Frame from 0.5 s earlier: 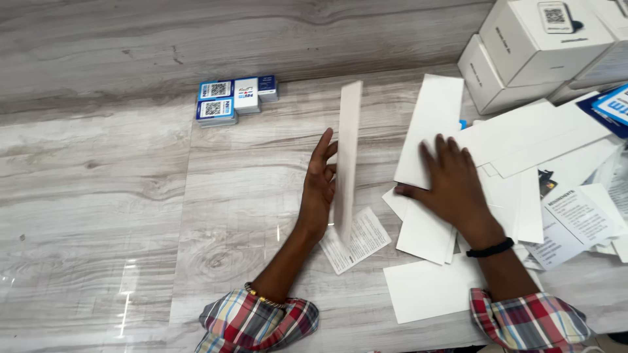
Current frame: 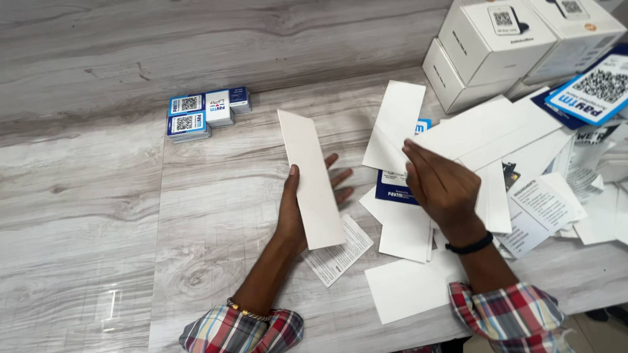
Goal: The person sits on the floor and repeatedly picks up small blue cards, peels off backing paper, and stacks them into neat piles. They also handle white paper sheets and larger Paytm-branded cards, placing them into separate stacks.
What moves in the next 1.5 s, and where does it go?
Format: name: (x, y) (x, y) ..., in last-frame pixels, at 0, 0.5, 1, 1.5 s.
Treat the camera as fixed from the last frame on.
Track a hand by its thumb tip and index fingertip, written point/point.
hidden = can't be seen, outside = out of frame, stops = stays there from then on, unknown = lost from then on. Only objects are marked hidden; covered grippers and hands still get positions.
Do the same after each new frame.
stack of white paper strips: (311, 178) (303, 166) (307, 162) (329, 175)
white paper strip: (461, 129) (461, 129) (481, 129) (407, 145)
left hand: (295, 166)/(332, 157) (328, 187)/(342, 159) (365, 200)/(330, 148) (299, 173)/(344, 167)
right hand: (405, 162)/(405, 153) (351, 234)/(347, 212) (425, 163)/(439, 147) (396, 206)/(394, 192)

